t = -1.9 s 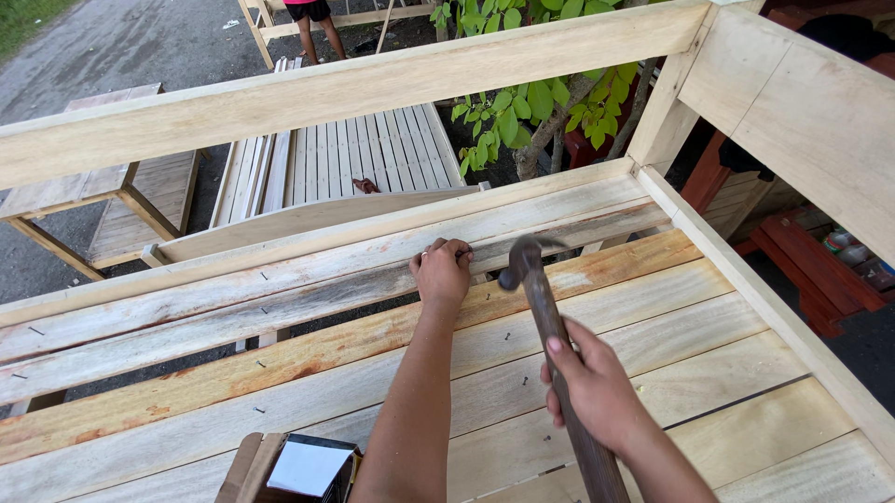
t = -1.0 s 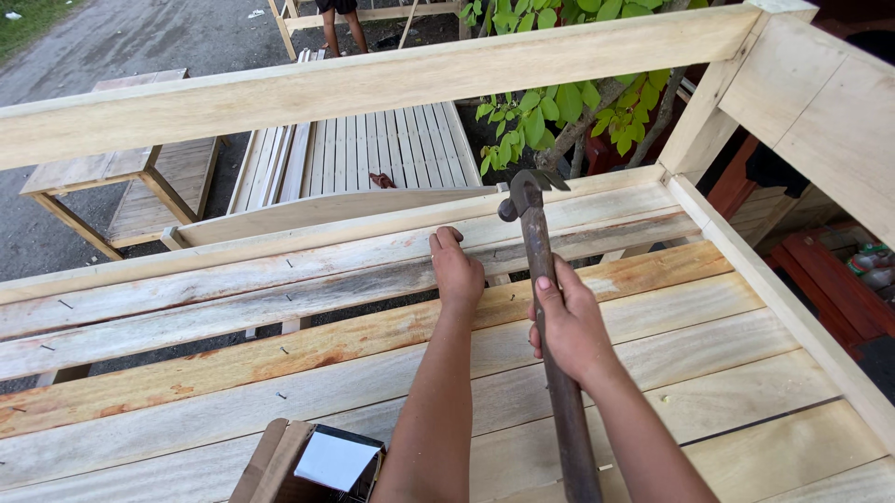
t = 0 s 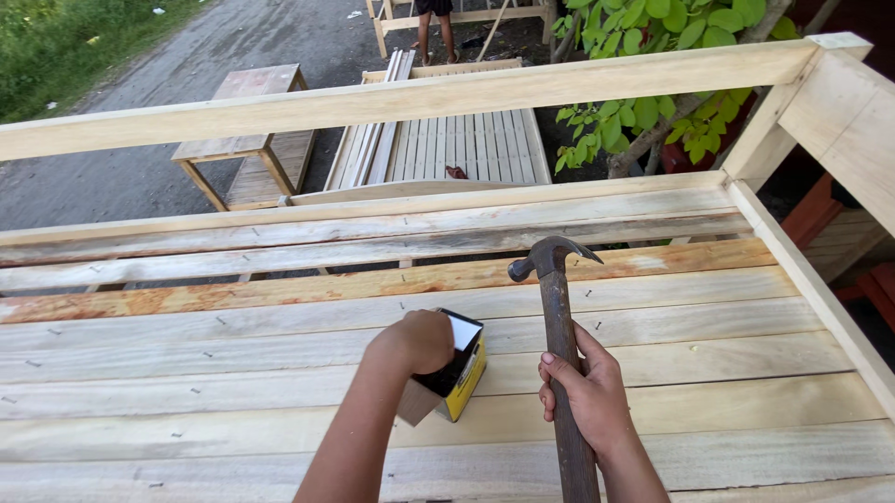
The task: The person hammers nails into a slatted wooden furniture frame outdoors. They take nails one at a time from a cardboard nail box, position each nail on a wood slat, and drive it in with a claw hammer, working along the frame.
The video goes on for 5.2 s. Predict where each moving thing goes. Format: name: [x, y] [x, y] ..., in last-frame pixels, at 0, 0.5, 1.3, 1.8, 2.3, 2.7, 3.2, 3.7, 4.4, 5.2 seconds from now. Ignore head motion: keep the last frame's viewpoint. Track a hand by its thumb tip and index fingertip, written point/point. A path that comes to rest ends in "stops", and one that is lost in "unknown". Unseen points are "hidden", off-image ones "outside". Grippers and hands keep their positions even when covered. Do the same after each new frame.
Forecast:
claw hammer with wooden handle: [562, 349] [545, 365] [608, 367] [633, 315] [616, 295] [623, 295] [620, 296] [618, 292] [594, 253] [607, 275]
small steel nail: hidden hidden hidden [553, 260] [554, 209] [556, 210] stops
left hand: [446, 348]/[438, 356] [468, 340]/[468, 341] [486, 357]/[489, 328] [555, 257]/[556, 254] [552, 213]/[547, 211] [555, 214]/[552, 211] [552, 213]/[551, 212] [551, 219]/[547, 204] [555, 219]/[541, 198] [544, 244]/[536, 230]
right hand: [544, 356]/[547, 322] [526, 381]/[537, 335] [588, 378]/[596, 337] [614, 313]/[615, 298] [603, 290]/[603, 271] [612, 295]/[613, 271] [607, 295]/[610, 270] [607, 290]/[611, 264] [585, 240]/[584, 221] [600, 259]/[599, 244]

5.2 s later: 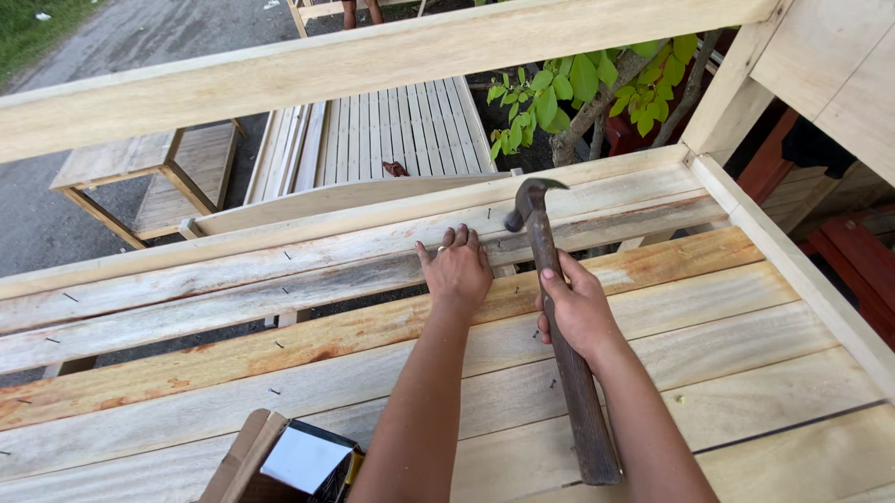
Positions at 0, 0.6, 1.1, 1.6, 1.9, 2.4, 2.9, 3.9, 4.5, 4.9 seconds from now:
claw hammer with wooden handle: [554, 286] [538, 246] [621, 383] [620, 459] outside outside outside outside outside outside
yellow cardboard nail box: [291, 462] [291, 462] [291, 462] [291, 462] [291, 462] [402, 478] [428, 442] outside outside outside
left hand: [479, 250]/[470, 232] [480, 246]/[474, 229] [500, 288]/[476, 257] [509, 434]/[508, 417] [455, 452]/[447, 457] [391, 450]/[417, 433] [444, 382]/[450, 366] [404, 436]/[408, 426] outside/[382, 483] outside
right hand: [543, 269]/[541, 247] [529, 234]/[532, 202] [603, 392]/[613, 361] [583, 484]/[598, 438] outside/[586, 488] outside/[596, 496] outside/[597, 491] outside outside outside

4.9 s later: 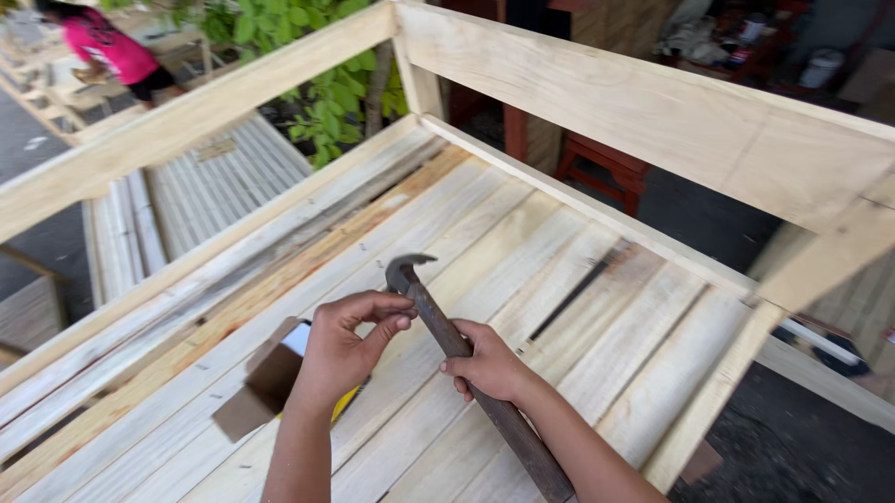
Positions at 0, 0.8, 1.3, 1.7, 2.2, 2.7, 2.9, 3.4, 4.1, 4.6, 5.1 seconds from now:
claw hammer with wooden handle: [457, 352] [887, 442] [839, 436] [819, 437] [801, 424] [794, 415] [796, 416] [725, 335] [274, 348] [273, 343] [391, 274]
yellow cardboard nail box: [280, 374] [280, 374] [280, 374] [280, 374] [280, 374] [280, 374] [280, 374] [280, 374] [280, 374] [280, 374] [329, 337]
small steel nail: [410, 314] [737, 310] [730, 314] [733, 325] [734, 327] [737, 324] [737, 324] hidden hidden hidden hidden
left hand: [408, 317]/[409, 297] [734, 310]/[729, 305] [727, 312]/[723, 309] [727, 325]/[723, 320] [728, 327]/[722, 321] [688, 303]/[694, 291] [683, 301]/[689, 292] [636, 264]/[646, 260] [134, 440]/[147, 430] [221, 400]/[230, 382] [310, 346]/[320, 339]
right hand: [445, 365]/[437, 330] [843, 439]/[856, 418] [799, 432]/[814, 419] [786, 423]/[802, 413] [779, 411]/[786, 410] [776, 401]/[773, 417] [777, 399]/[776, 411] [696, 339]/[698, 321] [259, 376]/[247, 350] [271, 379]/[256, 356] [382, 305]/[372, 282]

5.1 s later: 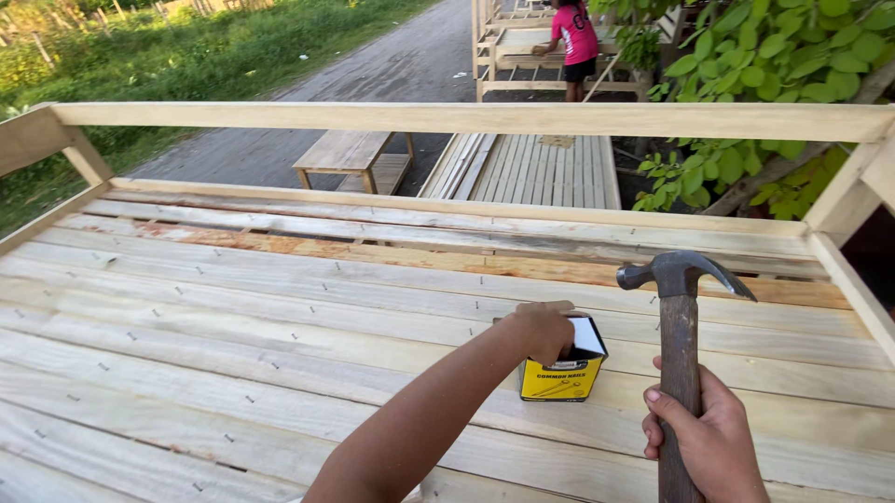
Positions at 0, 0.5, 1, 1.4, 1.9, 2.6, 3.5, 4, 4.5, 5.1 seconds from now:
claw hammer with wooden handle: [680, 377] [671, 414] [641, 400] [635, 399] [638, 374] outside outside outside outside outside
yellow cardboard nail box: [562, 363] [546, 366] [553, 355] [548, 354] [548, 330] [554, 386] stops
left hand: [546, 356]/[555, 357] [544, 354]/[549, 352] [549, 347]/[559, 348] [559, 336]/[570, 339] [501, 301]/[507, 295] [654, 422]/[673, 422] outside outside outside outside
right hand: [648, 393]/[652, 366] [639, 437]/[649, 406] [614, 431]/[627, 404] [614, 433]/[623, 403] [617, 400]/[624, 380] outside outside outside outside outside

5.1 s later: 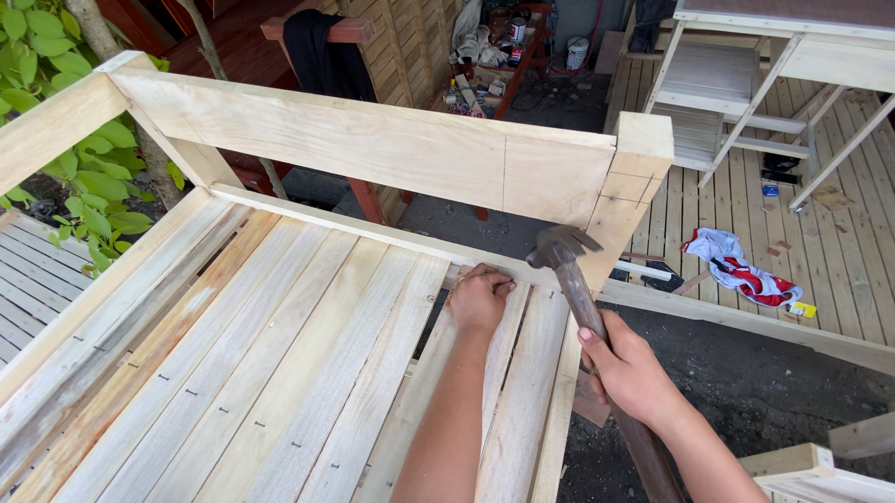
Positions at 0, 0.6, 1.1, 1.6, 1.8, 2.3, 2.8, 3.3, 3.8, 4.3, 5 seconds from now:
claw hammer with wooden handle: [592, 328] [563, 329] [557, 329] [549, 352] [545, 352] [359, 406] [297, 450] [337, 444] [336, 466] [348, 477] [493, 375]
yellow cardboard nail box: outside outside outside outside outside outside outside outside outside [201, 502] outside
left hand: [511, 285]/[508, 281] [512, 285]/[508, 281] [477, 285]/[475, 270] [472, 284]/[476, 271] [457, 302]/[471, 297] [176, 428]/[170, 429] [179, 497]/[210, 470] outside outside [202, 477]/[205, 460] [325, 394]/[326, 386]
right hand: [578, 331]/[582, 340] [552, 329]/[556, 336] [545, 332]/[554, 341] [538, 353]/[545, 365] [531, 345]/[541, 358] [339, 432]/[343, 400] [272, 476]/[280, 448] [313, 463]/[316, 439] [311, 493]/[319, 467] outside/[330, 485] [466, 359]/[469, 362]

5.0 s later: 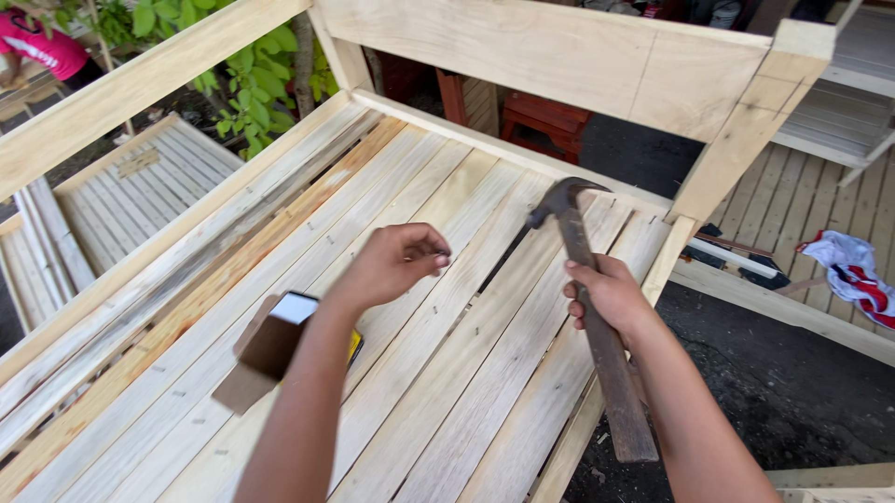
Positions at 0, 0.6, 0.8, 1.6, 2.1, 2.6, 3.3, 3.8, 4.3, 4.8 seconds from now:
claw hammer with wooden handle: [589, 286] [643, 279] [647, 285] [647, 282] [624, 252] [636, 272] [629, 273] [629, 253] [627, 249] [631, 264]
small steel nail: [443, 258] [578, 199] [578, 200] [581, 208] [579, 211] [577, 200] [577, 200] [577, 200] [577, 200] hidden
left hand: [445, 261]/[446, 255] [576, 204]/[572, 204] [574, 205]/[569, 206] [579, 215]/[574, 212] [577, 216]/[576, 212] [560, 215]/[566, 206] [540, 240]/[537, 222] [552, 245]/[548, 230] [550, 241]/[541, 215] [564, 255]/[543, 220]
right hand: [566, 267]/[566, 272] [628, 273]/[630, 285] [634, 277]/[630, 282] [632, 275]/[629, 285] [611, 238]/[610, 253] [628, 264]/[627, 281] [619, 263]/[620, 280] [623, 250]/[619, 265] [614, 255]/[618, 265] [617, 258]/[619, 271]

